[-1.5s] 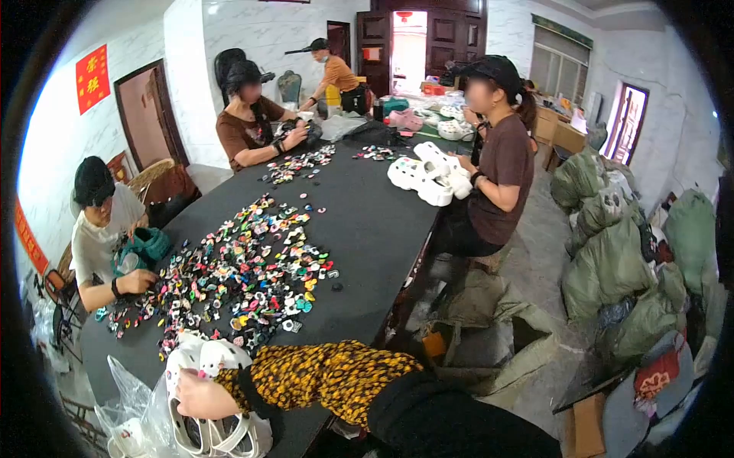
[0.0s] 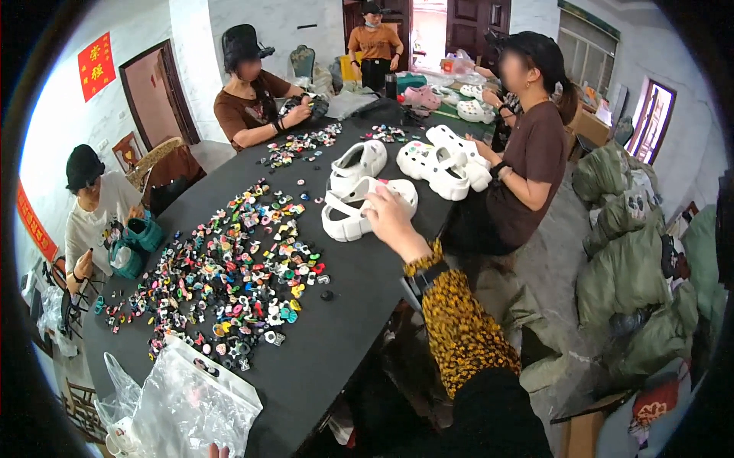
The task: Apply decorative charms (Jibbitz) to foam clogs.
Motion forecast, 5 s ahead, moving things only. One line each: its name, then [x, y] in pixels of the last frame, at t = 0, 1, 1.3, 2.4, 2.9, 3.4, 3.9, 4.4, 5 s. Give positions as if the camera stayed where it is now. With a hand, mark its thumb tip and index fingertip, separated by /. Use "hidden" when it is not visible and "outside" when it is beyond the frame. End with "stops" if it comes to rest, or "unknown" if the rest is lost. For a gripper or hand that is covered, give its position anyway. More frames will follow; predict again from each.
plastic shoe bag with frosted white back: hidden [488, 356] [488, 356] [473, 353] [494, 349] [582, 305] [504, 302] [259, 289] [230, 392]
left hand: [236, 457]/[223, 448] [278, 416]/[274, 409] [276, 415]/[271, 408] [271, 416]/[264, 408] [279, 414]/[274, 406] [285, 414]/[280, 405] [358, 443]/[367, 418] [225, 407]/[246, 389] [160, 402]/[151, 387]
right hand: [368, 210]/[366, 197] [487, 366]/[489, 359] [506, 393]/[512, 394] [485, 363]/[486, 358] [547, 333]/[551, 324] [644, 280]/[650, 265] [629, 242]/[624, 202] [366, 314]/[366, 292] outside

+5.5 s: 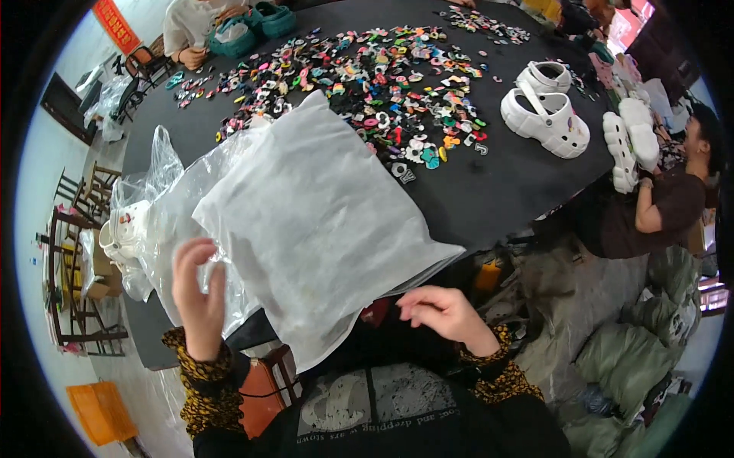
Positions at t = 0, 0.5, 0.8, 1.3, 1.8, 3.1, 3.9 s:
plastic shoe bag with frosted white back: [319, 223] [314, 217] [313, 218] [308, 213] [311, 217] [314, 224] [311, 224]
left hand: [216, 263]/[210, 249] [371, 331]/[365, 317] [378, 318]/[373, 302] [377, 307]/[377, 293] [363, 335]/[358, 334] [334, 356]/[329, 350] [332, 347]/[320, 338]
right hand: [410, 311]/[398, 303] [403, 286]/[397, 273] [403, 287]/[400, 283] [404, 277]/[401, 275] [418, 261]/[414, 263] [396, 303]/[391, 294] [386, 285]/[359, 268]

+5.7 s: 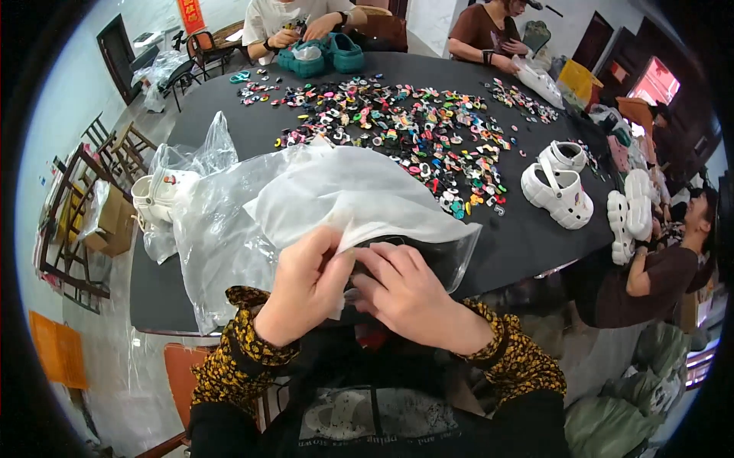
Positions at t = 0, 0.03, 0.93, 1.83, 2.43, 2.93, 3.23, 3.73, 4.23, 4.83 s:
plastic shoe bag with frosted white back: [358, 208] [358, 208] [344, 115] [311, 223] [309, 248] [314, 250] [318, 250] [314, 251] [251, 248] [255, 243]
black clog with green charm: hidden hidden [341, 102] [302, 192] [299, 217] [302, 217] [302, 221] [294, 218] [327, 202] [394, 186]
black clog with blue charm: hidden hidden [359, 170] [309, 269] [317, 285] [325, 285] [329, 288] [330, 296] [352, 272] [401, 260]
left hand: [343, 253]/[338, 255] [345, 252]/[340, 253] [278, 235]/[269, 218] [223, 271]/[234, 265] [238, 263]/[244, 261] [258, 250]/[264, 256] [238, 232]/[256, 245] [227, 226]/[231, 231] [159, 223]/[165, 226] [159, 226]/[162, 229]
right hand: [370, 307]/[364, 279] [370, 297]/[368, 279] outside [424, 106]/[408, 107] [379, 246]/[358, 219] [371, 247]/[367, 241] [376, 238]/[363, 232] [387, 244]/[366, 236] [409, 232]/[397, 222] [467, 224]/[457, 215]

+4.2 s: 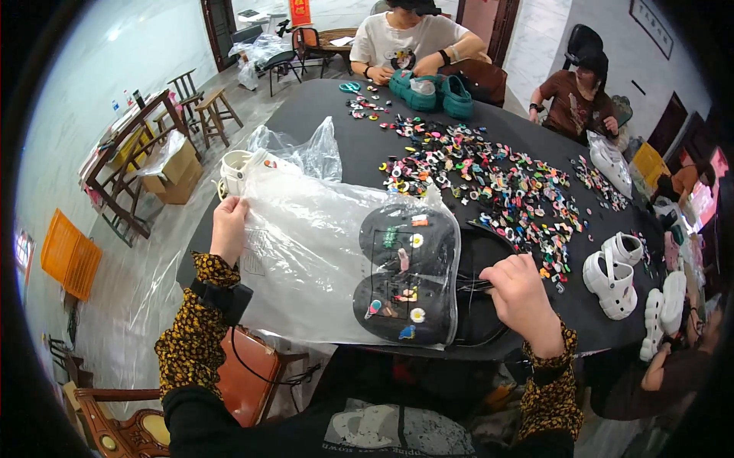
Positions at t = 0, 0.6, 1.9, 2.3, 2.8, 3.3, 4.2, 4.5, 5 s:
plastic shoe bag with frosted white back: [338, 258] [335, 253] [365, 191] stops
black clog with green charm: [434, 243] [492, 246] [541, 231] [490, 236] [464, 264] [455, 258] [439, 270] stops
black clog with blue charm: [430, 309] [472, 311] [476, 265] [420, 256] [373, 234] [366, 231] stops
left hand: [244, 200]/[250, 204] [239, 201]/[241, 205] [296, 152]/[289, 124] [411, 297]/[400, 271] [340, 235]/[337, 210] [435, 328]/[438, 302] [422, 272]/[425, 275] [433, 268]/[439, 268] [422, 272]/[430, 268]
right hand: [492, 289]/[487, 278] [538, 295]/[534, 285] [543, 290]/[553, 279] [470, 298]/[482, 284] [395, 349]/[407, 314] [454, 312]/[461, 290] [525, 281]/[521, 272] [540, 256]/[536, 248] [498, 271]/[494, 267]

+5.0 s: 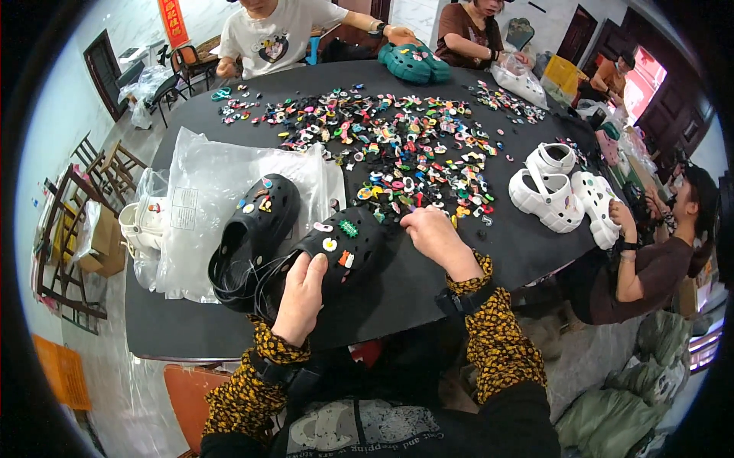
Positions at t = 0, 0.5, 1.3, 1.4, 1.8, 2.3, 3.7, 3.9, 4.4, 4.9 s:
small pink charm: hidden hidden hidden hidden hidden hidden [379, 226] [370, 230] [363, 248] [362, 250]
right hand: [411, 226]/[406, 223] [409, 230]/[411, 222] [406, 204]/[401, 203] [422, 191]/[422, 185] [398, 210]/[393, 208] [406, 213]/[406, 204] [386, 229]/[378, 219] [374, 233]/[373, 227] [366, 243]/[371, 241] [368, 255]/[366, 247]

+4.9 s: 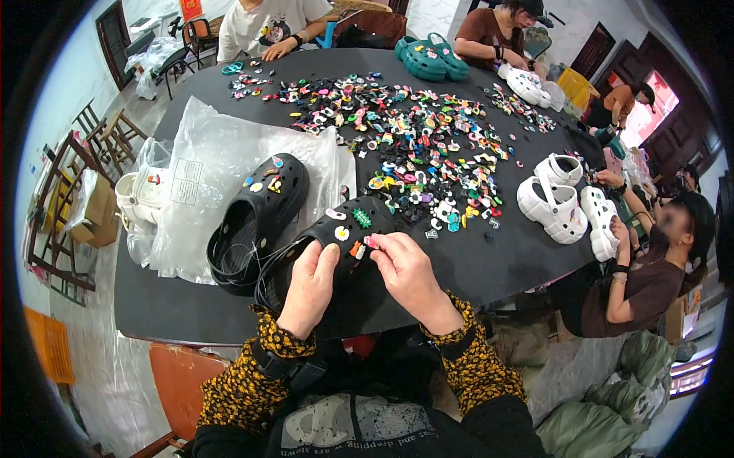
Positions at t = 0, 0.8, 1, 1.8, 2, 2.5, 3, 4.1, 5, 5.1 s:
small pink charm: [372, 242] [375, 237] [372, 236] [368, 242] [368, 242] [364, 240] [371, 236] [422, 197] [371, 239] [372, 240]
left hand: [336, 246]/[344, 250] [346, 253]/[352, 239] [347, 252]/[353, 243] [349, 259]/[343, 269] [352, 262]/[341, 276] [350, 264]/[344, 275] [344, 251]/[354, 242] stops
right hand: [377, 248]/[376, 238] [382, 247]/[383, 240] [377, 249]/[378, 240] [372, 263]/[372, 243] [373, 264]/[372, 246] [371, 263]/[367, 250] [376, 246]/[376, 239] [428, 196]/[422, 190] [378, 241]/[377, 235] [378, 245]/[377, 234]

